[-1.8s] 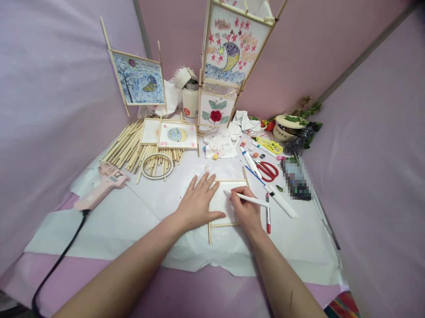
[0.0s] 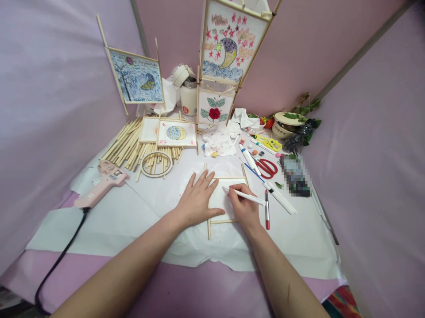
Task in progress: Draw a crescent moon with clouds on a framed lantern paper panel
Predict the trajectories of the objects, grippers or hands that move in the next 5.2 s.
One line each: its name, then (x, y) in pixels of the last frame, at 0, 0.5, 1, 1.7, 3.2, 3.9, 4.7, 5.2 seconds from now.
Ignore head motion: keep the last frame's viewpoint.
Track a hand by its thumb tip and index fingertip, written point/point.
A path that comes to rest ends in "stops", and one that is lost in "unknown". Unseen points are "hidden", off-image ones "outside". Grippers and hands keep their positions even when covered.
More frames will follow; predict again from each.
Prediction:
white pen: (244, 195) (243, 195) (243, 195) (246, 200) (244, 207) (252, 201) (246, 192) (246, 192)
right hand: (232, 190)/(229, 191) (232, 190)/(229, 190) (232, 191)/(231, 194) (234, 195)/(233, 200) (228, 204)/(231, 210) (237, 195)/(235, 198) (233, 187)/(231, 190) (232, 188)/(231, 190)

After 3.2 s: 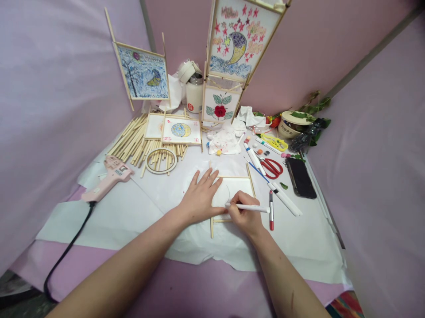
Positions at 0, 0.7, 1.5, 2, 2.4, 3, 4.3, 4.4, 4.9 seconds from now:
white pen: (248, 207) (257, 200) (251, 192) (250, 192) (248, 191) (248, 191) (246, 192) (246, 192) (249, 192)
right hand: (232, 203)/(235, 209) (241, 194)/(240, 198) (238, 186)/(235, 189) (237, 187)/(235, 189) (235, 187)/(233, 188) (235, 187)/(234, 190) (234, 187)/(232, 188) (234, 187)/(232, 188) (236, 188)/(235, 191)

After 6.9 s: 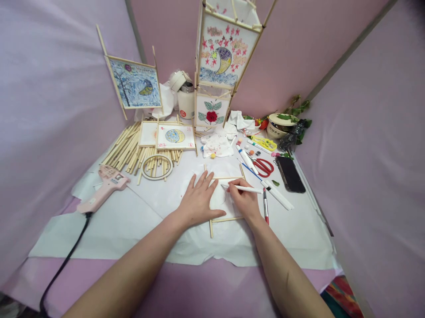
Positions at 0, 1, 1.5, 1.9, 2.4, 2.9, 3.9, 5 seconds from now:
white pen: (242, 188) (240, 188) (241, 189) (241, 189) (243, 190) (246, 194) (251, 202) (248, 221)
right hand: (231, 185)/(229, 188) (231, 186)/(228, 188) (230, 186)/(228, 188) (231, 186)/(229, 188) (235, 187)/(231, 189) (236, 188)/(234, 191) (242, 196)/(238, 197) (239, 211)/(237, 214)

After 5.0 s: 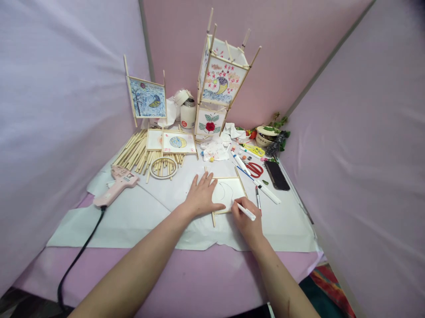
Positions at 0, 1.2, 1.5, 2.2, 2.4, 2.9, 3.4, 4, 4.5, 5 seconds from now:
white pen: (244, 210) (232, 212) (236, 211) (237, 207) (237, 207) (237, 209) (237, 208) (264, 195) (257, 193) (255, 194)
right hand: (237, 203)/(235, 206) (224, 205)/(222, 210) (227, 204)/(225, 207) (228, 202)/(225, 206) (228, 202)/(225, 206) (228, 203)/(225, 207) (227, 203)/(225, 207) (252, 188)/(250, 189) (245, 190)/(244, 193) (245, 189)/(241, 187)

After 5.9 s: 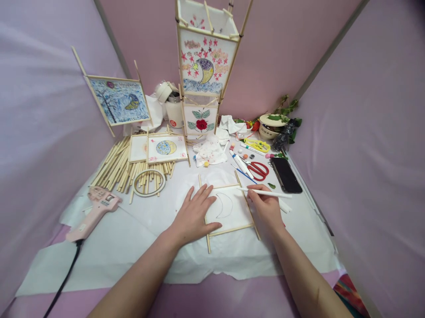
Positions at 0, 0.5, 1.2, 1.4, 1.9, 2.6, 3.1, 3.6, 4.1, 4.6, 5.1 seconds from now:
white pen: (264, 193) (244, 189) (245, 193) (244, 193) (243, 193) (244, 193) (243, 195) (239, 200) stops
right hand: (250, 191)/(248, 190) (232, 192)/(234, 194) (232, 196)/(233, 198) (232, 196)/(233, 198) (232, 196)/(232, 198) (233, 196)/(232, 195) (230, 195)/(229, 194) (225, 198)/(225, 201) stops

